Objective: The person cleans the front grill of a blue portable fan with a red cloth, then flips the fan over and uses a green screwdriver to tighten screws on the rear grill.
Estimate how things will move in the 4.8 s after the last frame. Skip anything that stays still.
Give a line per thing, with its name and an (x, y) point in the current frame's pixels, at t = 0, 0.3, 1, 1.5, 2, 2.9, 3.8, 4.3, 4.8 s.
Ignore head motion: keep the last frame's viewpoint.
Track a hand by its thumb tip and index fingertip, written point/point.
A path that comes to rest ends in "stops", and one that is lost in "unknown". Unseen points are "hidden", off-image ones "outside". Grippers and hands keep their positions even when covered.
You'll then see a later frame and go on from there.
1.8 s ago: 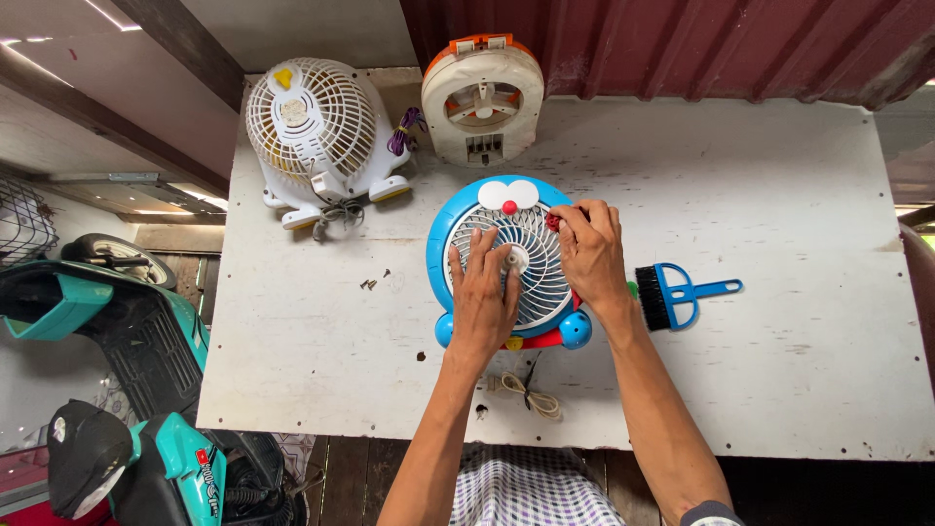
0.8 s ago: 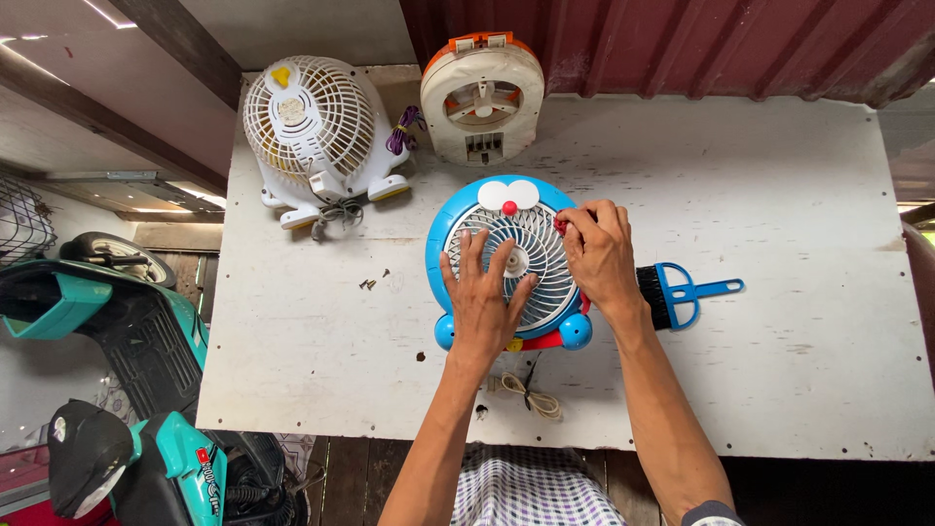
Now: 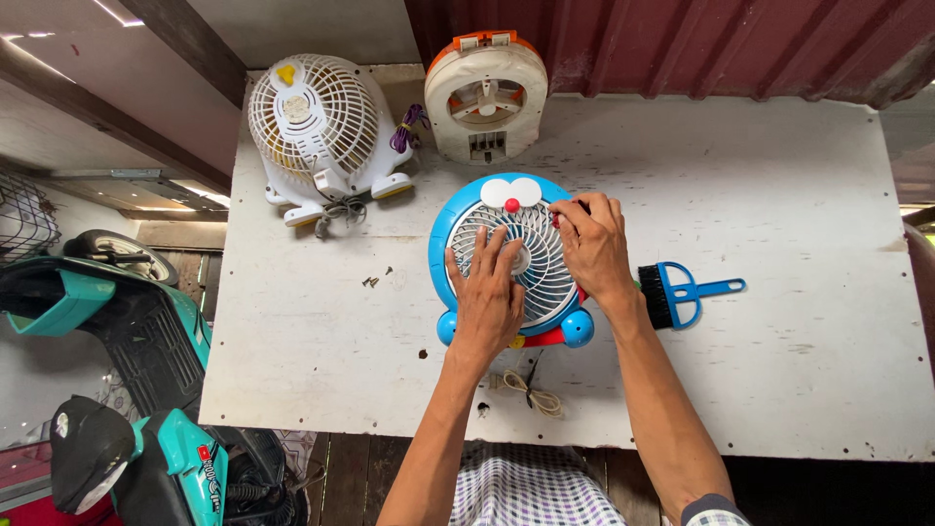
red cloth: (561, 222) (565, 230) (561, 225) (609, 272) (589, 272) (602, 335) (643, 321) stops
left hand: (511, 286)/(519, 241) (533, 280)/(512, 245) (517, 286)/(518, 245) (520, 283)/(510, 243) (518, 283)/(510, 247) (518, 295)/(512, 266) (524, 288)/(516, 256) (517, 280)/(488, 247) (506, 279)/(476, 249)
right hand: (561, 219)/(555, 207) (570, 229)/(563, 219) (563, 224)/(556, 214) (545, 250)/(543, 240) (595, 265)/(593, 255) (604, 294)/(599, 286) (589, 256)/(597, 249) (564, 254)/(589, 240) (564, 255)/(581, 246)

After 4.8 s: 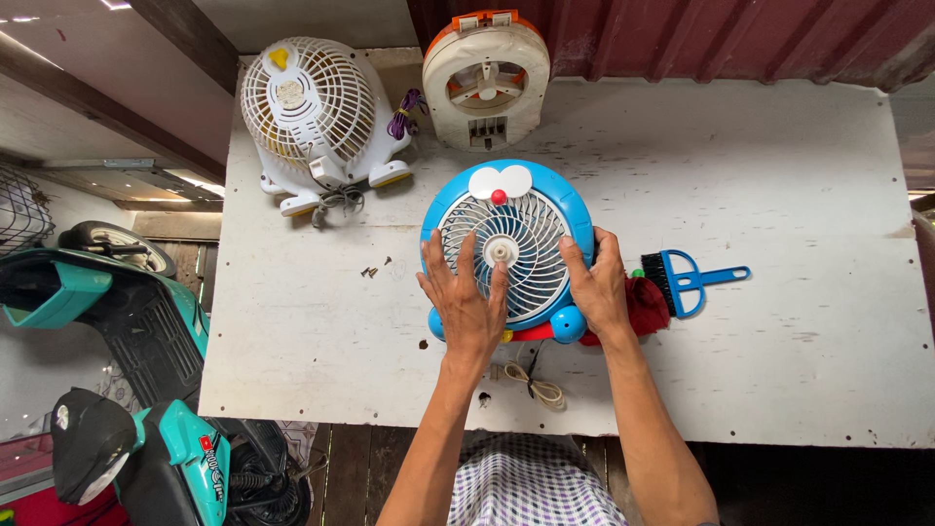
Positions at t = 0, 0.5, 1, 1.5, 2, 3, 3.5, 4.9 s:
left hand: (504, 266)/(473, 236) (439, 248)/(418, 236) (435, 238)/(434, 235) (439, 235)/(426, 221) (455, 230)/(429, 215) (445, 220)/(432, 209) (446, 218)/(431, 208) (446, 212)/(434, 198)
right hand: (563, 241)/(580, 232) (567, 240)/(583, 231) (589, 223)/(579, 228) (588, 223)/(591, 210) (591, 226)/(599, 211) (589, 222)/(602, 203) (590, 223)/(600, 208) (586, 208)/(591, 200)

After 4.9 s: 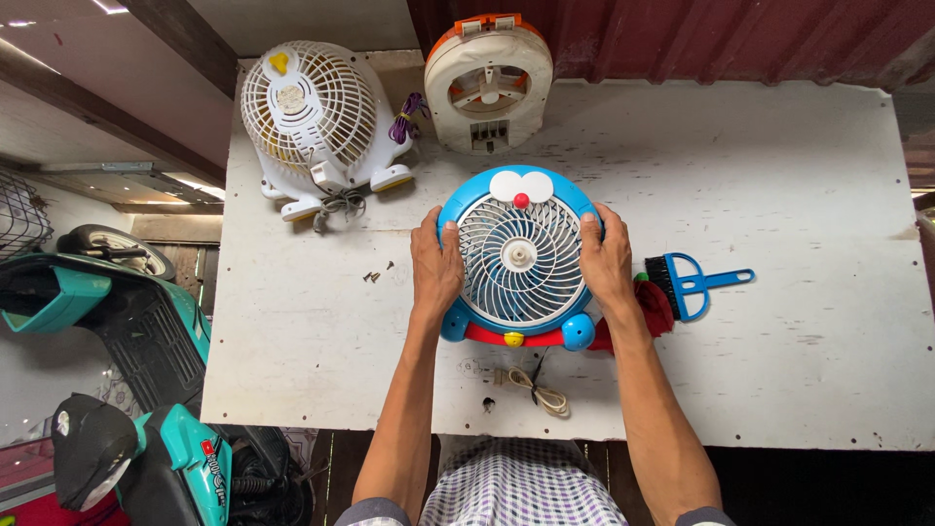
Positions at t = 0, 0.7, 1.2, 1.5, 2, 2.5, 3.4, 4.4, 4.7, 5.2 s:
left hand: (448, 220)/(437, 206) (453, 203)/(452, 204) (454, 201)/(453, 202) (454, 202)/(455, 203) (449, 205)/(454, 200) (438, 213)/(424, 200) (569, 312)/(555, 261) (512, 294)/(484, 236) (498, 294)/(477, 239) (459, 282)/(446, 236)
right hand: (590, 215)/(595, 206) (573, 198)/(569, 195) (589, 209)/(576, 214) (595, 214)/(582, 214) (584, 225)/(578, 211) (581, 230)/(580, 218) (558, 237)/(576, 228) (613, 215)/(601, 196) (588, 210)/(552, 220) (577, 211)/(533, 221)

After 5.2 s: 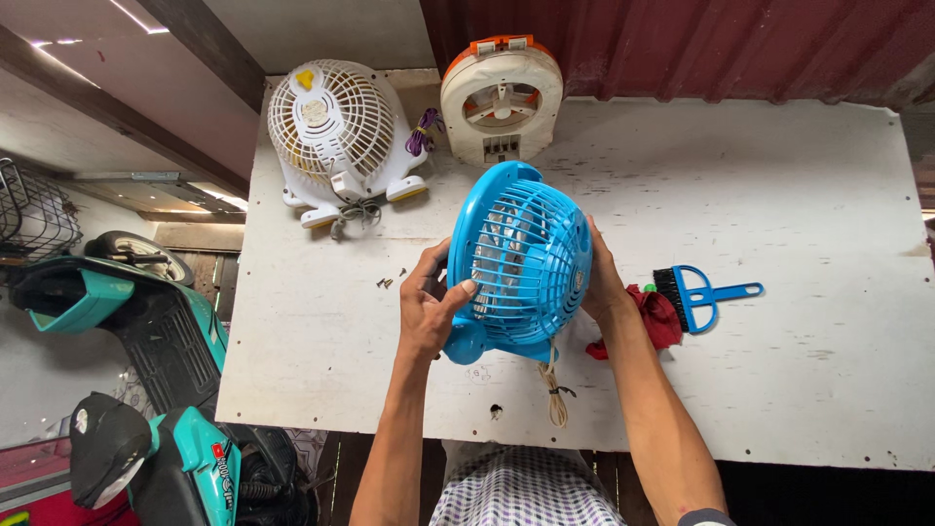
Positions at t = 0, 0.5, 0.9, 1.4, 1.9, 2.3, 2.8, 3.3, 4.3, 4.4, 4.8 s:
left hand: (474, 286)/(461, 242) (446, 284)/(452, 246) (449, 291)/(448, 259) (444, 296)/(444, 269) (439, 288)/(436, 265) (447, 239)/(446, 227) (451, 235)/(452, 225) (457, 224)/(459, 220) (464, 214)/(467, 212) stops
right hand: (589, 220)/(546, 230) (591, 227)/(556, 238) (588, 226)/(572, 231) (572, 219)/(564, 222) (582, 233)/(575, 223) (578, 226)/(571, 215) (574, 225)/(568, 220) (554, 210)/(551, 207) (551, 209)/(547, 203) stops

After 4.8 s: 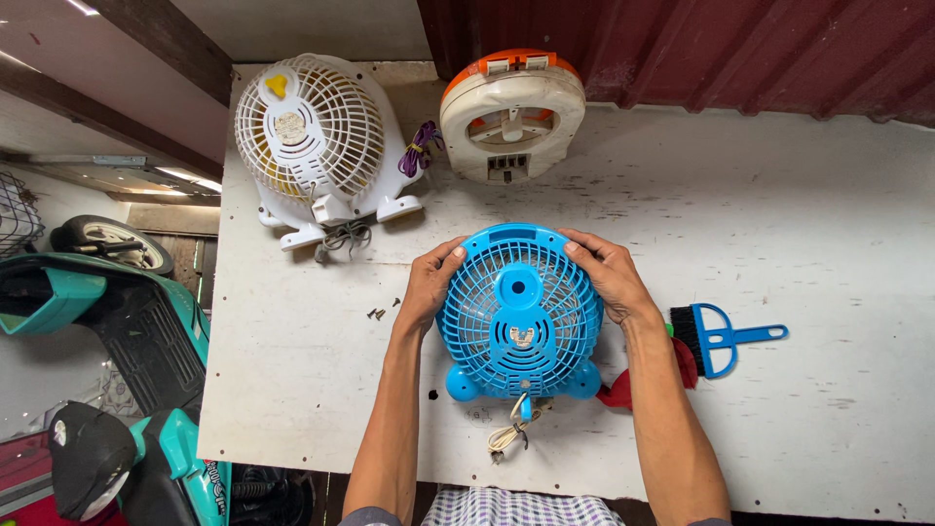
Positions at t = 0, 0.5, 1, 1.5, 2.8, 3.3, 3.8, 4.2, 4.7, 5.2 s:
green screwdriver: (669, 329) (669, 329) (669, 329) hidden (681, 331) (718, 320) (699, 314) (601, 311) (451, 302) (401, 309)
left hand: (465, 251)/(471, 241) (451, 258)/(456, 244) (485, 311)/(479, 280) (548, 336)/(555, 313) (685, 338)/(692, 309) (693, 335)/(699, 314) (665, 356)/(681, 316) (551, 348)/(567, 317) (416, 335)/(415, 303) (382, 329)/(378, 303)
right hand: (567, 248)/(560, 235) (584, 247)/(578, 233) (597, 286)/(589, 264) (653, 314)/(664, 295) (684, 338)/(701, 339) (721, 320)/(744, 311) (699, 326)/(731, 306) (602, 341)/(637, 319) (439, 327)/(459, 296) (393, 326)/(399, 300)

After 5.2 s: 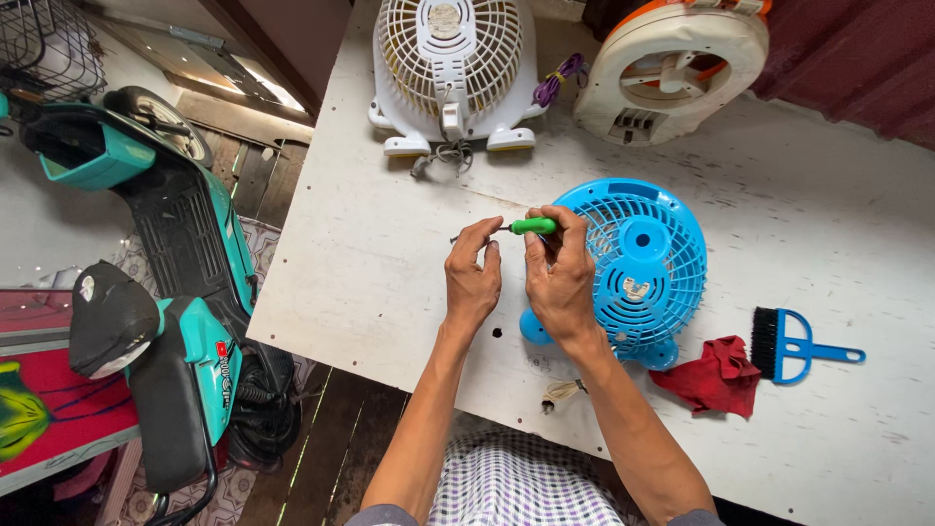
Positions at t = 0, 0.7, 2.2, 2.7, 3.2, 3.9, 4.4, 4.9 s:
green screwdriver: (526, 226) (506, 223) (597, 219) (592, 222) (575, 225) (566, 228) (562, 234) (554, 233)
small dark screw: (479, 232) (479, 241) (527, 241) (539, 243) (543, 240) hidden hidden hidden
left hand: (493, 244)/(499, 216) (479, 247)/(473, 228) (540, 242)/(540, 236) (542, 243)/(543, 235) (542, 242)/(546, 234) (536, 246)/(538, 228) (535, 241)/(537, 225) (538, 239)/(544, 232)
right hand: (527, 236)/(544, 210) (508, 229)/(520, 206) (600, 226)/(626, 195) (593, 229)/(618, 198) (573, 235)/(594, 206) (553, 239)/(575, 208) (542, 236)/(565, 220) (532, 237)/(551, 224)

